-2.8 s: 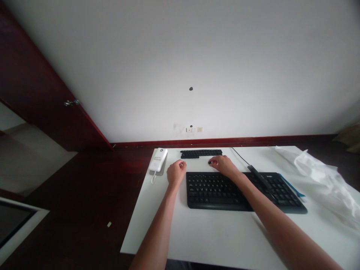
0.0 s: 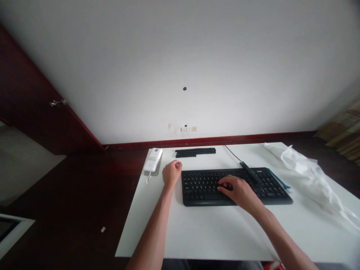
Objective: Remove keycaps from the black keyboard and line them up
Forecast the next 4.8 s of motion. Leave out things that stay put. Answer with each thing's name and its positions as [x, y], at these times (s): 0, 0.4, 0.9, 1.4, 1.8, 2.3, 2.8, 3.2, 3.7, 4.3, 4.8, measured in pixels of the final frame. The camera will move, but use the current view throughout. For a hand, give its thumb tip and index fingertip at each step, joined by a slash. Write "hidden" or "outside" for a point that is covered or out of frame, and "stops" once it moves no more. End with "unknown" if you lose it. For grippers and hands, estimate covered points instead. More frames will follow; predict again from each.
black keycap puller tool: [251, 173] [251, 173] [251, 173] [251, 173] [251, 173] [251, 173] [251, 173] [252, 174] [243, 156] [235, 159] [233, 163]
black keycap: [219, 185] [214, 163] [209, 162] [201, 158] [198, 157] stops
left hand: [180, 163]/[180, 166] [180, 163]/[180, 166] [180, 163]/[180, 165] [179, 163]/[180, 165] [179, 163]/[180, 165] [179, 163]/[180, 165] [179, 162]/[180, 166] [180, 163]/[180, 165] [181, 163]/[180, 165] [222, 185]/[215, 178] [236, 210]/[225, 185]
right hand: [220, 187]/[219, 186] [216, 165]/[214, 163] [213, 164]/[213, 163] [203, 159]/[203, 159] [200, 157]/[200, 157] [200, 157]/[200, 157] [214, 159]/[214, 160] [249, 173]/[254, 171] [241, 161]/[238, 162] [232, 162]/[228, 161] [229, 165]/[228, 166]

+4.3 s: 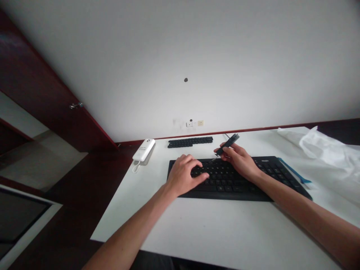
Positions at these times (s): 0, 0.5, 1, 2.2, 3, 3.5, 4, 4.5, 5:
black keycap puller tool: [227, 145] [225, 149] [223, 151] [222, 156] [225, 155] [220, 158] [228, 156] [227, 148] [228, 146]
left hand: [207, 173]/[202, 167] [223, 204]/[215, 174] [223, 203]/[214, 175] [217, 193]/[216, 178] [217, 193]/[216, 177] [217, 192]/[216, 178] [216, 192]/[216, 178] [216, 190]/[216, 175] [215, 178]/[213, 172]
right hand: [223, 147]/[220, 148] [218, 151]/[220, 153] [216, 153]/[218, 155] [218, 163]/[215, 168] [221, 161]/[216, 164] [217, 169]/[214, 173] [224, 165]/[217, 169] [221, 154]/[217, 158] [221, 150]/[219, 156]

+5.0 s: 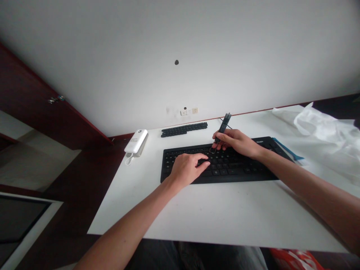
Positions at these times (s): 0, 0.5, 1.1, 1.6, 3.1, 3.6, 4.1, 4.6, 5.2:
black keycap puller tool: [222, 130] [223, 129] [222, 132] [222, 134] [224, 138] [226, 137] [222, 141] [228, 138] [234, 121]
left hand: [210, 163]/[208, 158] [201, 159]/[200, 150] [219, 178]/[215, 158] [219, 178]/[215, 160] [217, 175]/[218, 164] [217, 175]/[218, 163] [217, 175]/[218, 163] [217, 175]/[218, 163] [213, 165]/[212, 157]
right hand: [215, 134]/[214, 141] [216, 134]/[214, 141] [214, 140]/[213, 143] [215, 144]/[213, 146] [221, 154]/[214, 154] [222, 153]/[214, 152] [219, 155]/[215, 158] [224, 153]/[216, 153] [224, 128]/[221, 129]

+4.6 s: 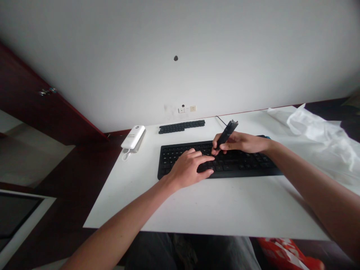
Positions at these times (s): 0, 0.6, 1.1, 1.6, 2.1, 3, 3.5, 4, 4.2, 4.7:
black keycap puller tool: [225, 135] [231, 119] [230, 119] [231, 119] [225, 127] [222, 131] [222, 138] [229, 135] [233, 134] [232, 124]
left hand: [213, 171]/[214, 160] [210, 161]/[209, 154] [211, 159]/[210, 156] [204, 155]/[203, 151] [225, 173]/[216, 156] [224, 173]/[217, 157] [223, 171]/[217, 159] [222, 168]/[218, 159] [221, 166]/[218, 160] [218, 160]/[216, 155]
right hand: [221, 149]/[212, 150] [221, 125]/[218, 127] [221, 126]/[218, 127] [221, 126]/[218, 128] [219, 135]/[217, 138] [215, 143]/[214, 144] [217, 153]/[216, 154] [224, 151]/[219, 151] [226, 151]/[221, 150] [220, 135]/[216, 134]

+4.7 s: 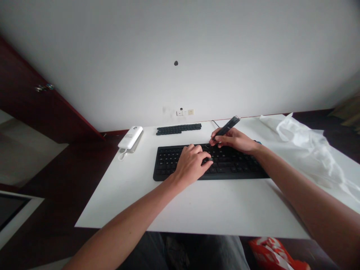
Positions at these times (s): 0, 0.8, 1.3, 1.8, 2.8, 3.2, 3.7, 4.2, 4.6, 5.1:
black keycap puller tool: [226, 128] [226, 128] [227, 128] [226, 128] [222, 134] [222, 135] [222, 139] [231, 137] [231, 126] [232, 126]
left hand: [212, 162]/[210, 158] [213, 161]/[212, 158] [204, 152]/[204, 154] [211, 159]/[209, 154] [225, 180]/[215, 159] [225, 179]/[216, 160] [225, 179]/[219, 161] [223, 172]/[219, 160] [218, 164]/[217, 155] [214, 155]/[212, 152]
right hand: [215, 138]/[212, 137] [215, 138]/[212, 137] [215, 137]/[212, 137] [216, 138]/[213, 139] [217, 148]/[214, 149] [217, 148]/[215, 151] [219, 157]/[215, 157] [225, 151]/[219, 152] [218, 133]/[215, 132] [218, 132]/[216, 132]

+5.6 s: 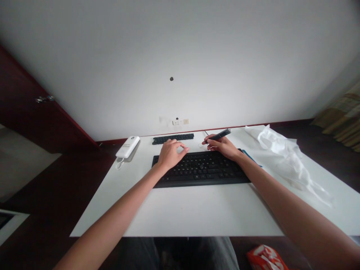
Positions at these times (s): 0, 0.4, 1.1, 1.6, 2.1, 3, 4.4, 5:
black keycap puller tool: [218, 136] [216, 136] [224, 163] [220, 155] [220, 155] [220, 155] [220, 155] hidden
black keycap: hidden hidden hidden [181, 162] [183, 149] [176, 144] [175, 141] [175, 141]
left hand: [189, 149]/[185, 150] [157, 138]/[153, 149] [157, 139]/[154, 149] [156, 139]/[153, 149] [156, 139]/[157, 148] stops
right hand: [208, 140]/[205, 141] [208, 137]/[203, 139] [229, 156]/[212, 152] [185, 163]/[187, 163] [186, 149]/[188, 150] [180, 145]/[182, 146] [180, 143]/[181, 143] [189, 165]/[188, 162]

